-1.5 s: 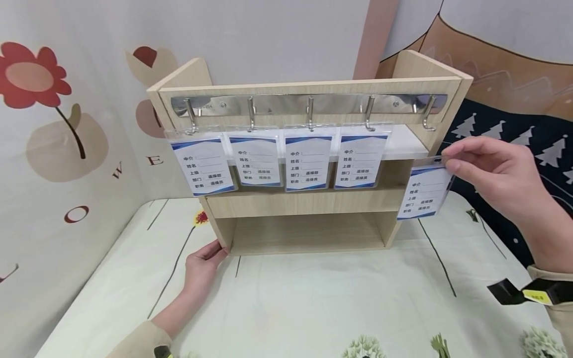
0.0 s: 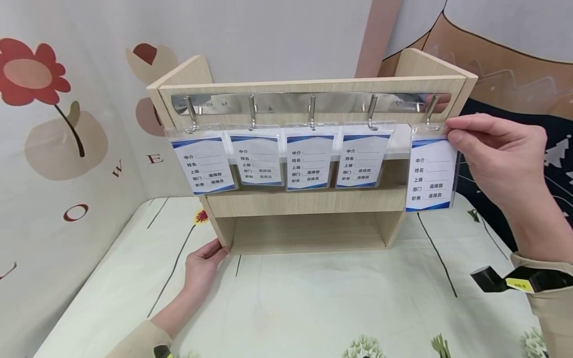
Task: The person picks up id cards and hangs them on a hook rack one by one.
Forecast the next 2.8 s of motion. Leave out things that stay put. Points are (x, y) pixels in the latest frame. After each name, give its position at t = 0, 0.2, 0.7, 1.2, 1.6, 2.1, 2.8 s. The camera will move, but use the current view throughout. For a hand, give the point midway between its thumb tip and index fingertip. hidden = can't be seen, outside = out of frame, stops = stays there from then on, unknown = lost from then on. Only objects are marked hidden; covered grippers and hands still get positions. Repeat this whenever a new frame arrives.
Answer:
blue and white ID card in clear sleeve: (432, 172) (436, 174) (429, 172) (415, 160) stops
right hand: (444, 127) (442, 128) (439, 127) (435, 127) (446, 128) (457, 141) (450, 188)

